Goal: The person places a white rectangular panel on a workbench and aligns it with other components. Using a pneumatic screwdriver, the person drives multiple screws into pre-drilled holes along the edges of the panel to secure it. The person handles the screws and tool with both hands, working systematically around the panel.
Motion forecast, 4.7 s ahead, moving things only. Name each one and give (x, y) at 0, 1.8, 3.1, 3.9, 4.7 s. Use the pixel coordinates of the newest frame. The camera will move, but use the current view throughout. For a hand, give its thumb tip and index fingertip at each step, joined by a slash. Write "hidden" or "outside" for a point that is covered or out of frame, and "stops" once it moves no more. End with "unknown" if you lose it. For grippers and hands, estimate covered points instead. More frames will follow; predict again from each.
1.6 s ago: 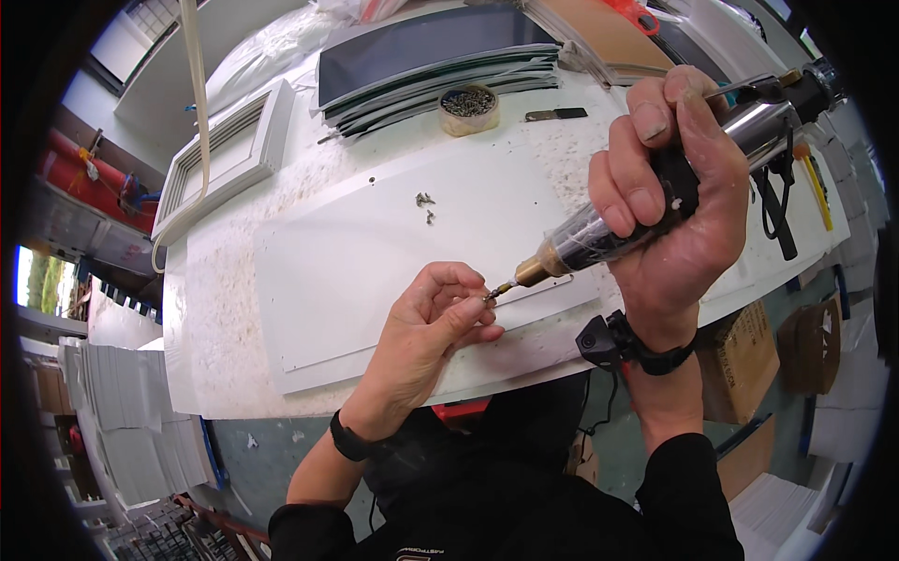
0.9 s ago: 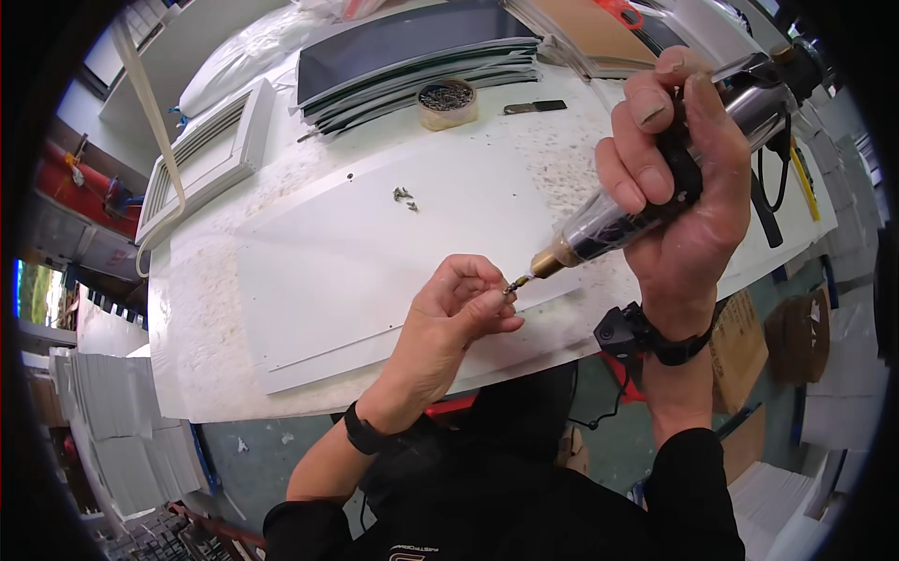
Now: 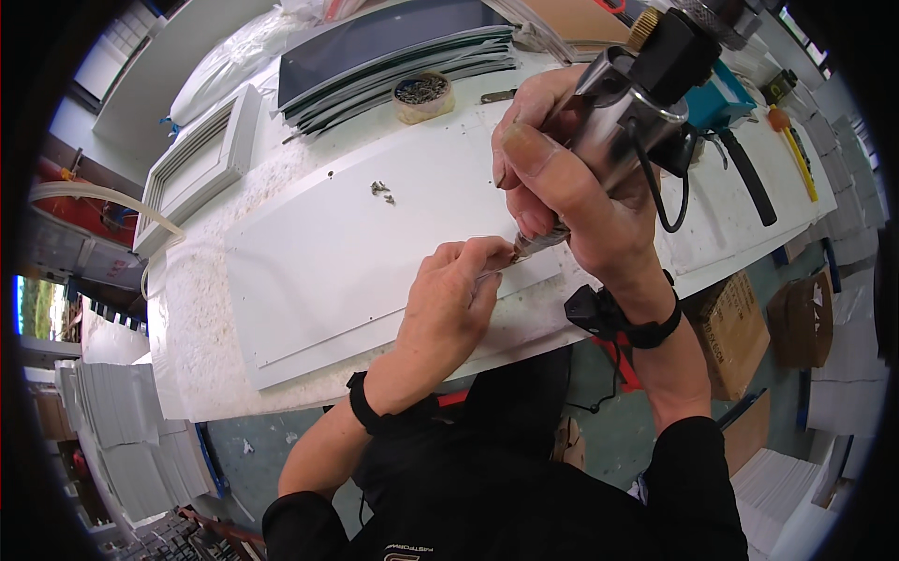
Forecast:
silver pneumatic screwdriver: (618, 133) (561, 179) (263, 331) outside (451, 14)
small metal screw: hidden hidden (326, 369) (450, 134) (446, 122)
left hand: (494, 284)/(502, 249) (390, 180)/(389, 167) (321, 375)/(314, 361) (434, 146)/(438, 128) (432, 141)/(436, 121)
right hand: (506, 147)/(512, 132) (564, 63)/(540, 79) (182, 233)/(188, 243) outside outside/(408, 4)

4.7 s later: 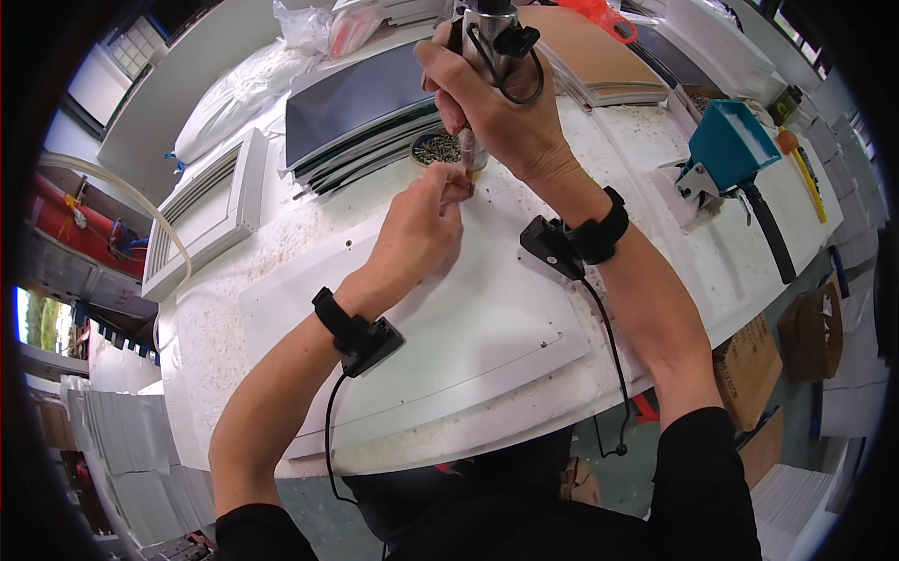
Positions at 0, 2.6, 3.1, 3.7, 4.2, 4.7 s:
silver pneumatic screwdriver: (480, 77) (462, 280) (255, 492) (229, 480) (190, 473) (176, 482)
small metal screw: hidden hidden (382, 424) (380, 416) (354, 384) (356, 376)
left hand: (453, 206)/(457, 182) (356, 398)/(342, 395) (317, 475)/(318, 467) (308, 468)/(306, 459) (298, 442)/(283, 434) (301, 434)/(287, 423)
right hand: (423, 49)/(430, 61) (491, 126)/(465, 170) (151, 476)/(167, 468) (142, 449)/(157, 458) (136, 445)/(152, 443) (143, 469)/(166, 458)

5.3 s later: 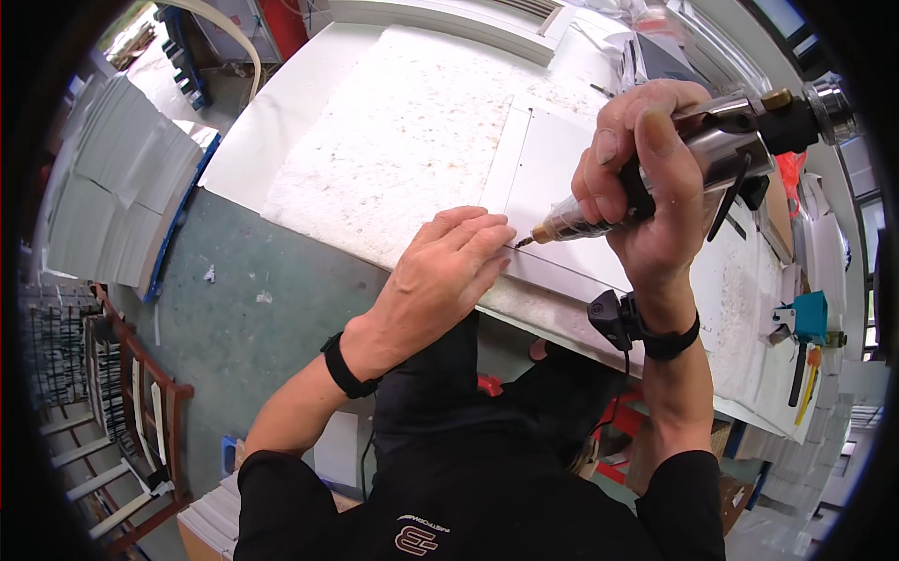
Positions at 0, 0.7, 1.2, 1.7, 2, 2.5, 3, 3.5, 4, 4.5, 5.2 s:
silver pneumatic screwdriver: (660, 168) (641, 148) (776, 184) (816, 245) (813, 253) (816, 251) (810, 248) (794, 228) (772, 197) (755, 145) (629, 36)
small metal screw: hidden hidden hidden hidden hidden hidden hidden (579, 232) (575, 231) (560, 207) (533, 132)
left hand: (492, 261)/(509, 234) (488, 264)/(503, 245) (524, 234)/(528, 225) (714, 189)/(709, 182) (684, 182)/(680, 176) (661, 215)/(662, 213) (652, 210)/(656, 203) (631, 216)/(629, 205) (615, 214)/(609, 195) (586, 185)/(582, 186) (529, 116)/(540, 117)
right hand: (650, 103)/(627, 126) (577, 123)/(584, 141) (774, 125)/(733, 122) (835, 226)/(819, 222) (838, 235)/(823, 231) (855, 235)/(834, 233) (841, 229)/(820, 215) (836, 200)/(817, 184) (818, 164)/(796, 149) (803, 112)/(771, 95) outside/(612, 4)

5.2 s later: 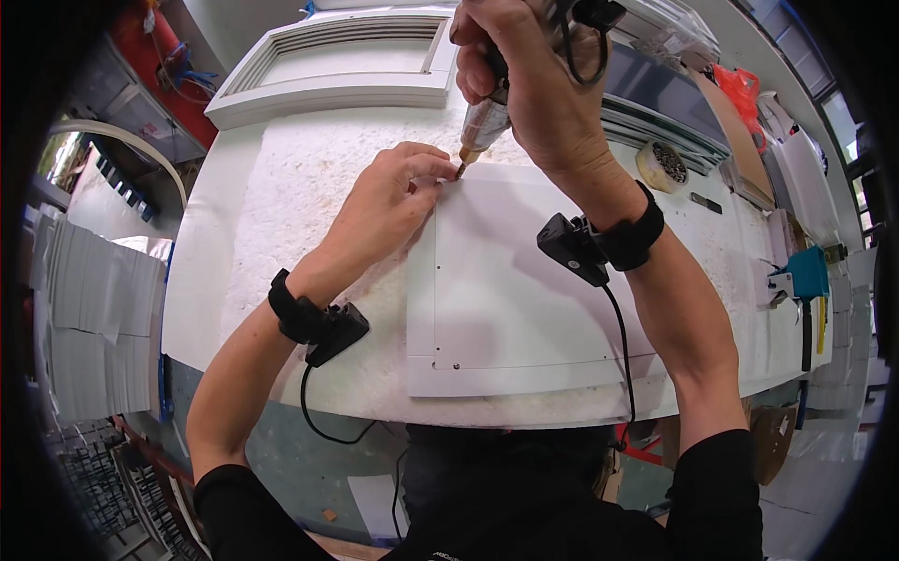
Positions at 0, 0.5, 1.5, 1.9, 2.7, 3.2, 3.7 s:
silver pneumatic screwdriver: (508, 67) (497, 73) (487, 71) (487, 63) (790, 237) (790, 277) (764, 272)
small metal screw: hidden hidden hidden hidden hidden (535, 273) (500, 281)
left hand: (435, 187)/(450, 180) (438, 198)/(444, 179) (436, 236)/(447, 199) (434, 235)/(443, 199) (614, 245)/(612, 239) (572, 290)/(563, 279) (515, 299)/(504, 277)
right hand: outside/(471, 26) outside/(458, 38) (425, 13)/(444, 62) (408, 27)/(432, 69) (813, 203)/(782, 195) (855, 244)/(830, 225) (851, 194)/(807, 182)

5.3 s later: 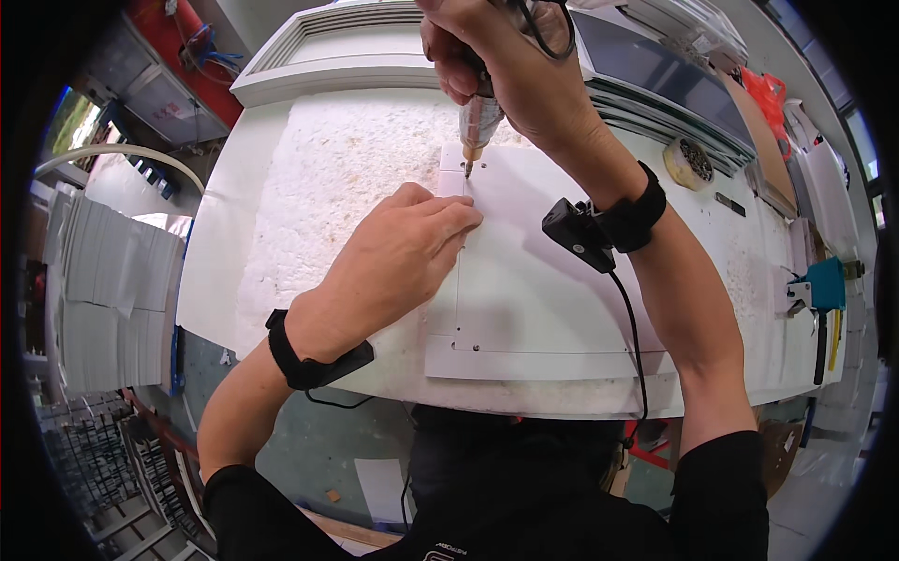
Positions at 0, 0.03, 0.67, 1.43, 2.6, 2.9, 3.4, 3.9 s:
silver pneumatic screwdriver: (489, 63) (489, 63) (659, 87) (819, 260) (737, 274) (676, 284) (620, 299) (494, 369)
small metal screw: hidden hidden hidden hidden hidden (452, 345) (449, 352) (466, 319)
left hand: (453, 234)/(469, 210) (455, 238)/(471, 216) (464, 249)/(471, 229) (650, 246)/(654, 241) (475, 335)/(478, 322) (444, 352)/(440, 329) (443, 362)/(437, 334) (448, 330)/(455, 306)
right hand: outside/(443, 37) outside/(443, 41) outside (849, 232)/(824, 226) unknown

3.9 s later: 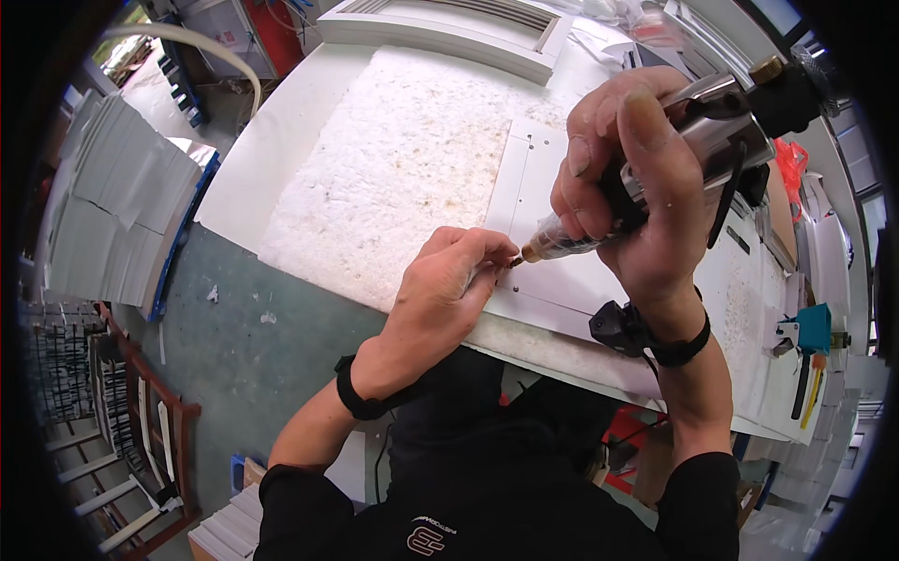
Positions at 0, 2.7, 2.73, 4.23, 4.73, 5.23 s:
silver pneumatic screwdriver: (649, 175) (788, 297) (784, 298) (652, 112) (631, 109) (625, 108)
small metal screw: hidden (583, 282) (582, 283) (523, 198) stops
left hand: (490, 271)/(506, 248) (594, 283)/(594, 273) (584, 285)/(585, 273) (504, 202)/(517, 185) (496, 202)/(514, 183) (496, 200)/(516, 180)
right hand: (690, 79)/(621, 125) (858, 276)/(837, 270) (857, 273)/(835, 266) (649, 17)/(626, 67) (611, 19)/(596, 69) (609, 8)/(594, 65)

